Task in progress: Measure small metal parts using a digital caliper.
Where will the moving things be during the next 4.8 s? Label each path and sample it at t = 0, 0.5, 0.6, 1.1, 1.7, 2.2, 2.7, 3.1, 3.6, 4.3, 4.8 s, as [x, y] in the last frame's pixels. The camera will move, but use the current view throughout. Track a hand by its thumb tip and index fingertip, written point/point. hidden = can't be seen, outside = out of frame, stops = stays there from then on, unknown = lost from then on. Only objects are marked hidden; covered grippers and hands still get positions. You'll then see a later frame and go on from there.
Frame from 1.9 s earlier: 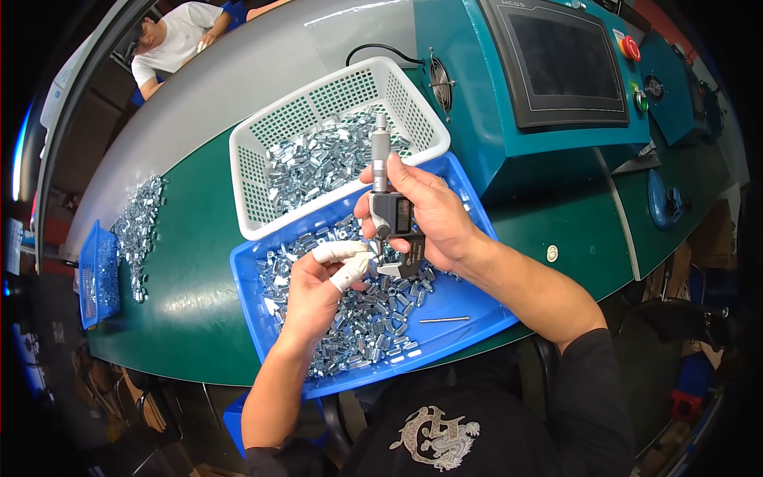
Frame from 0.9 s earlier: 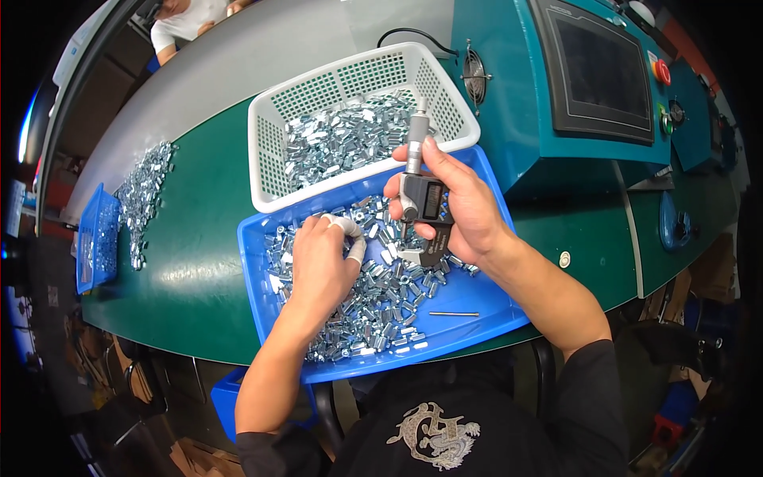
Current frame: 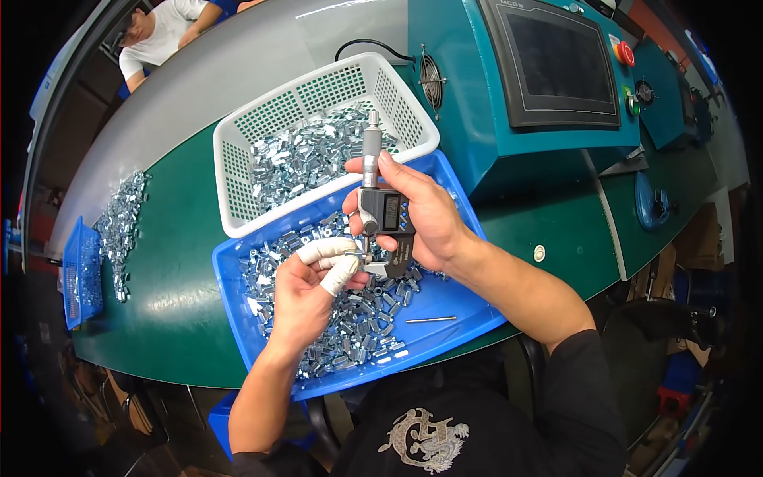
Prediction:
small silver metal part: hidden hidden hidden hidden hidden [349, 235] [361, 253] [361, 252] [366, 252] [363, 260] [354, 255]
left hand: [354, 261]/[355, 248] [353, 261]/[354, 246] [352, 262]/[352, 247] [319, 240]/[316, 225] [328, 242]/[321, 228] [346, 246]/[348, 230] [358, 264]/[359, 244] [359, 260]/[361, 243] [362, 261]/[363, 241] [360, 270]/[360, 249] [347, 265]/[343, 243]
right hand: [390, 151]/[350, 169] [387, 152]/[362, 173] [388, 151]/[362, 172] [385, 154]/[355, 174] [390, 150]/[361, 169] [393, 150]/[363, 170] [401, 145]/[359, 161] [400, 149]/[359, 159] [400, 148]/[366, 164] [388, 156]/[364, 176] [385, 163]/[355, 181]

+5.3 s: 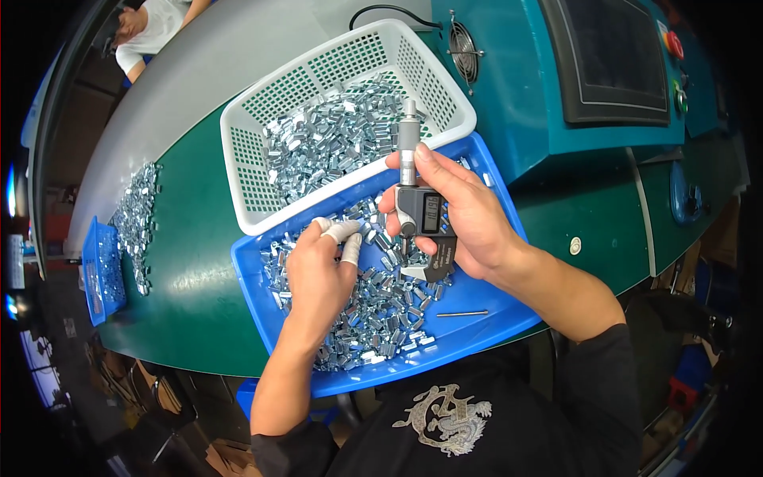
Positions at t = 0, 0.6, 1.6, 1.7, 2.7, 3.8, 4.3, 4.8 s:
small silver metal part: hidden [365, 226] [392, 255] [392, 255] hidden hidden hidden hidden
left hand: [355, 240]/[354, 224] [369, 244]/[368, 214] [389, 266]/[388, 244] [389, 266]/[388, 245] [366, 248]/[369, 232] [355, 248]/[357, 230] [375, 259]/[378, 233] [387, 262]/[389, 239]

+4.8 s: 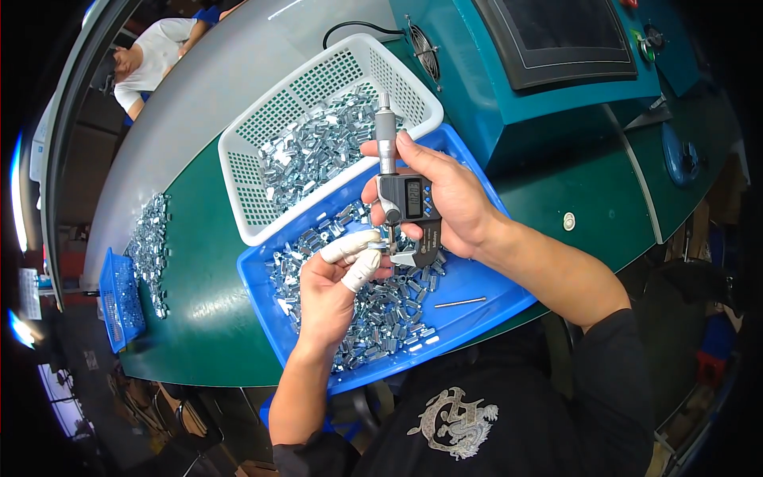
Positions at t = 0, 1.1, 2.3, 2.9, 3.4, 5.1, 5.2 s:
small silver metal part: hidden hidden [373, 239] [389, 245] stops
right hand: [408, 131]/[366, 151] [403, 133]/[376, 163] [410, 132]/[377, 153] [411, 136]/[376, 155] [407, 135]/[383, 160] [418, 135]/[376, 154] [419, 135]/[377, 153]

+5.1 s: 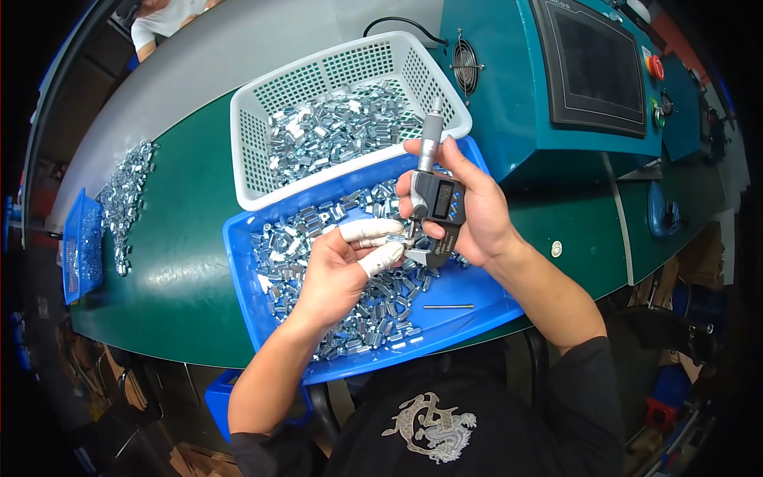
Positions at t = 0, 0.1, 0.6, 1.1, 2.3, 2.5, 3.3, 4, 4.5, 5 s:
left hand: [396, 248]/[399, 227] [396, 248]/[400, 228] [401, 250]/[401, 228] [400, 252]/[402, 230] [313, 194]/[295, 171] [333, 242]/[322, 227] [392, 245]/[397, 227] [396, 252]/[402, 235] stops
right hand: [455, 138]/[407, 146] [456, 138]/[408, 145] [449, 139]/[416, 153] [448, 140]/[416, 158] [448, 140]/[410, 161] [447, 141]/[410, 161] [451, 141]/[409, 157] [451, 141]/[405, 153] [451, 139]/[420, 163] [453, 139]/[411, 153]

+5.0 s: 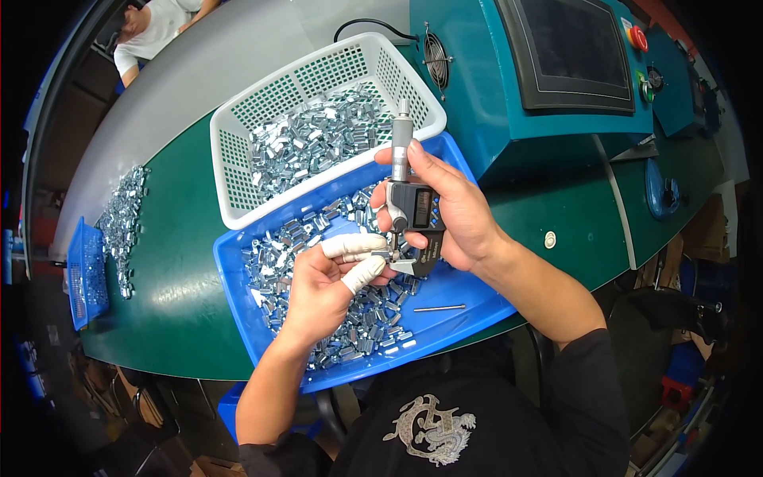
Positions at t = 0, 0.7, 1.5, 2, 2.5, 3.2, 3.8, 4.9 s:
digital micrometer: [411, 206] [410, 208] [415, 207] [410, 214] [366, 165] [368, 178] [367, 178] [364, 192]
left hand: [378, 262]/[383, 242] [378, 264]/[380, 240] [308, 226]/[294, 204] [336, 254]/[325, 249] [336, 232]/[331, 214] [338, 238]/[340, 216] [339, 240]/[339, 216] [337, 244]/[336, 225]
right hand: [421, 140]/[381, 158] [420, 141]/[385, 169] [422, 142]/[389, 169] [410, 150]/[385, 174] [378, 86]/[338, 119] [382, 110]/[339, 134] [374, 111]/[342, 141] [367, 126]/[335, 158]

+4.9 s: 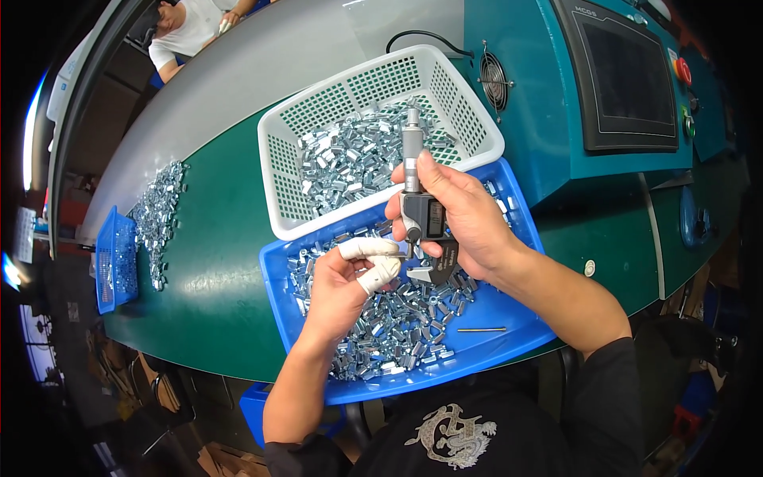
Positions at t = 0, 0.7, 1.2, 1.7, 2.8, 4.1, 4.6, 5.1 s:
digital micrometer: [423, 216] [433, 215] [443, 196] [450, 199] [436, 214] [432, 223] [438, 218] [443, 220]
left hand: [391, 264]/[390, 244] [379, 265]/[374, 245] [389, 262]/[385, 245] [394, 257]/[394, 244] [399, 268]/[404, 247] [400, 269]/[405, 255] [391, 262]/[380, 241] [414, 288]/[408, 277]
right hand: [431, 151]/[395, 179] [437, 152]/[405, 177] [448, 139]/[419, 157] [453, 143]/[425, 159] [450, 155]/[407, 162] [440, 161]/[409, 182] [449, 156]/[414, 177] [449, 158]/[416, 177]

